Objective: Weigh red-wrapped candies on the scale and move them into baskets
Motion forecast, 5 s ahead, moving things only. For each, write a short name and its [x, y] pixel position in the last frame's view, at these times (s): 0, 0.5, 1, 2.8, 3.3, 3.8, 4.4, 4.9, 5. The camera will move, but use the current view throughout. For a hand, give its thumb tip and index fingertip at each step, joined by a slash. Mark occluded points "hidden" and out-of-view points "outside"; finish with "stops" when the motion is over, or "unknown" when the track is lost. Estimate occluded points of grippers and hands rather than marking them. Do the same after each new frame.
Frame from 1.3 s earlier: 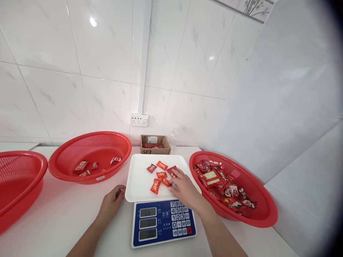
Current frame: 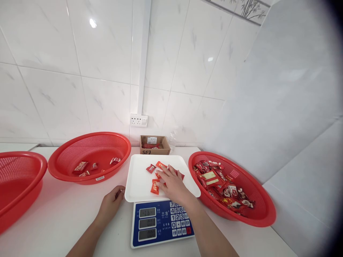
red plastic basket: [18, 186] [18, 186] [18, 186] [91, 160] [96, 164] [101, 158] stops
small dark red candy: [151, 168] [151, 168] [151, 168] [151, 168] [151, 168] [151, 168] [153, 167] [125, 168] [117, 169]
left hand: [124, 190]/[126, 192] [124, 191]/[127, 192] [124, 191]/[127, 189] [30, 182]/[58, 169] [79, 188]/[86, 178] [115, 178]/[116, 167] [150, 172]/[156, 170] [135, 160]/[135, 159] [148, 171]/[147, 168]
right hand: [158, 182]/[156, 172] [171, 181]/[169, 172] [200, 207]/[199, 215] unknown

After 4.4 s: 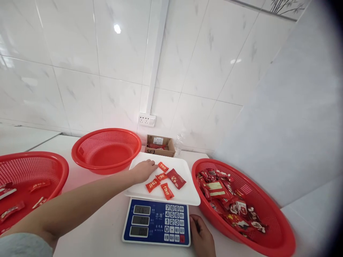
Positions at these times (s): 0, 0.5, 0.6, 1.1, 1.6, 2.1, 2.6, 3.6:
small dark red candy: [154, 166] [125, 162] [118, 161] [118, 161] hidden hidden hidden hidden
orange-red candy with gold lettering: [153, 185] [153, 185] [153, 185] [142, 164] [84, 151] [84, 151] [84, 151] hidden
orange-red candy with gold lettering: [161, 176] [161, 176] [161, 176] [161, 176] [163, 176] [133, 164] [101, 151] [101, 151]
left hand: [150, 171]/[157, 169] [138, 156]/[138, 156] [148, 169]/[148, 166] [140, 166]/[145, 162] [163, 177]/[167, 173] [136, 154]/[142, 154] [164, 196]/[176, 197] [188, 185]/[180, 176]

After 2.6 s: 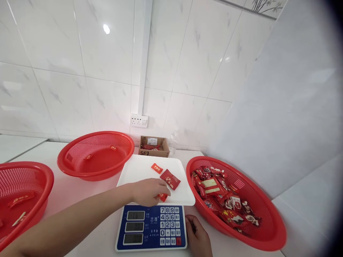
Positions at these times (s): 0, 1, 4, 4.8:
left hand: [158, 199]/[170, 199] [182, 186]/[174, 177] [124, 167]/[127, 162] [142, 187]/[145, 177]

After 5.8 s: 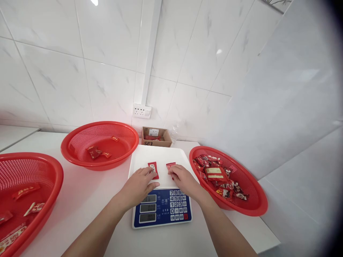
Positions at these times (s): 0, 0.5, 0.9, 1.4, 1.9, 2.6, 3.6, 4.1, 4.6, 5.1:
red candy with white label: [153, 170] [152, 165] [156, 162] [156, 162] [156, 162] [156, 162] [157, 167] stops
red and white snack packet: [214, 173] [214, 173] [214, 173] [214, 173] [212, 173] [181, 145] [166, 157] stops
left hand: [158, 183]/[158, 177] [154, 179]/[155, 174] [152, 176]/[152, 172] [151, 175]/[151, 169] [150, 176]/[151, 170] [151, 178]/[153, 171] [161, 189]/[163, 174] [164, 191]/[163, 175] [159, 184]/[157, 171] [161, 186]/[158, 175]
right hand: [174, 174]/[167, 175] [156, 175]/[149, 169] [169, 171]/[166, 163] [181, 162]/[176, 154] [214, 166]/[216, 165] [184, 145]/[182, 145] [170, 175]/[164, 162] [178, 171]/[173, 166] [174, 171]/[170, 164] [179, 171]/[168, 167]

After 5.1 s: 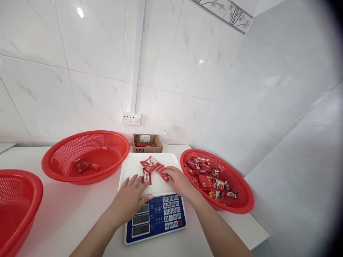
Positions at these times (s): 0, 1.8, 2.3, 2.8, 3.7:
left hand: [152, 194]/[149, 183] [146, 190]/[145, 178] [146, 191]/[147, 180] stops
right hand: [170, 177]/[160, 173] [199, 190]/[189, 176] [198, 184]/[201, 185] [198, 188]/[202, 191] [166, 179]/[165, 179]

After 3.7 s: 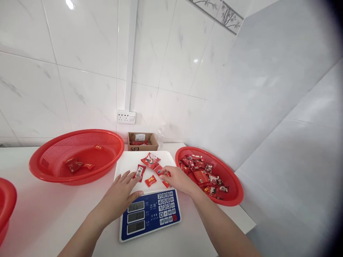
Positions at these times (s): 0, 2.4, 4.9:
left hand: [141, 190]/[142, 179] outside unknown
right hand: [160, 176]/[160, 176] [203, 185]/[195, 181] [203, 185]/[197, 182]

